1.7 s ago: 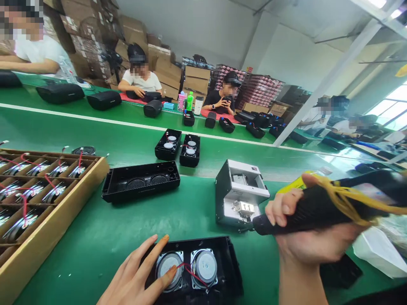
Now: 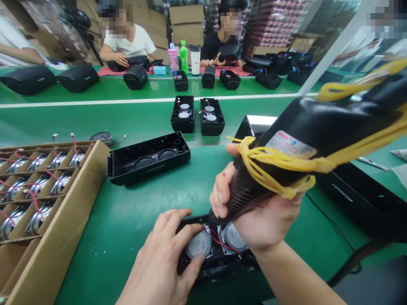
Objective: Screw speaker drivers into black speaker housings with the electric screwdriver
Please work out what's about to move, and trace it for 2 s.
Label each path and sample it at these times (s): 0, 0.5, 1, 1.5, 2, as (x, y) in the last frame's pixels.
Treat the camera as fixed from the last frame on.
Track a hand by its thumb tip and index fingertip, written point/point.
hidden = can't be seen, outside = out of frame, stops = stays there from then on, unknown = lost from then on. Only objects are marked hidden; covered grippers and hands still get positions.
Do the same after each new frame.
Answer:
black electric screwdriver with yellow cord: (286, 152) (266, 160) (266, 163) (256, 176) (262, 166)
black speaker housing with two silver drivers: (211, 246) (207, 252) (204, 240) (197, 239) (203, 242)
left hand: (194, 248)/(203, 230) (198, 245)/(204, 230) (183, 250)/(201, 245) (183, 249)/(195, 229) (190, 250)/(204, 229)
right hand: (300, 182)/(236, 199) (284, 160)/(221, 157) (286, 175)/(229, 201) (298, 175)/(234, 154) (302, 173)/(228, 168)

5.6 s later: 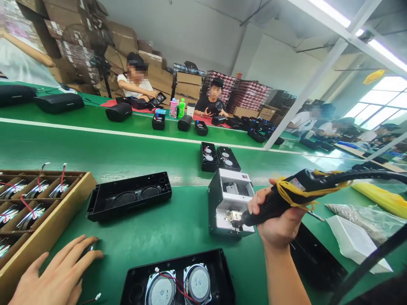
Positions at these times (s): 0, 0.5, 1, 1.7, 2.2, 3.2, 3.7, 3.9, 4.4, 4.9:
black electric screwdriver with yellow cord: (289, 193) (294, 213) (241, 222) (159, 236) (156, 235) (143, 236) (135, 248) (137, 246) (265, 235) (287, 201)
black speaker housing with two silver drivers: (178, 284) (178, 284) (168, 300) (167, 302) (162, 300) (160, 302) (160, 303) (161, 302) (172, 296) (178, 291)
right hand: (309, 206)/(270, 182) (334, 225)/(277, 185) unknown

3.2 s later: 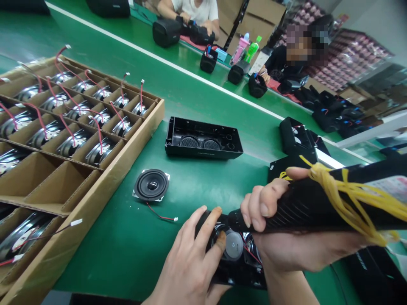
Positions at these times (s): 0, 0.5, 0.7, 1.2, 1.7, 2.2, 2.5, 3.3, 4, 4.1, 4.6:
black electric screwdriver with yellow cord: (324, 203) (368, 227) (367, 225) hidden outside outside outside outside outside outside outside
black speaker housing with two silver drivers: (242, 252) (246, 255) (248, 255) (257, 255) (281, 261) (266, 257) (265, 256) (262, 258) (262, 258) (262, 257) (270, 259)
left hand: (222, 265)/(227, 237) (220, 265)/(228, 236) (220, 265)/(227, 235) (212, 255)/(217, 230) (253, 267)/(262, 251) (249, 279)/(267, 253) (248, 277)/(267, 254) (247, 276)/(266, 255) (259, 288)/(266, 255) (258, 287)/(266, 255) (250, 273)/(270, 254)
right hand: (398, 235)/(292, 173) (352, 241)/(272, 197) (342, 245)/(268, 194) unknown

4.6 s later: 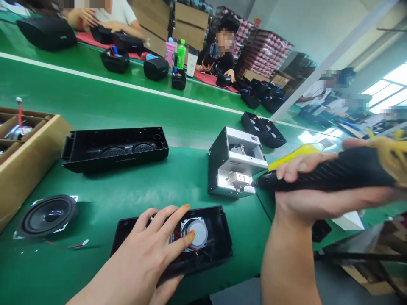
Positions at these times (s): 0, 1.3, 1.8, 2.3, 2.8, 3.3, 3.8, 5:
black electric screwdriver with yellow cord: (334, 172) hidden hidden hidden (216, 286) (221, 279) (225, 273) (329, 161)
left hand: (179, 263)/(196, 236) (176, 275)/(192, 238) (175, 275)/(192, 238) (178, 274)/(191, 238) (176, 276)/(191, 239) (175, 278)/(189, 240) (174, 282)/(189, 240) (156, 237)/(193, 228)

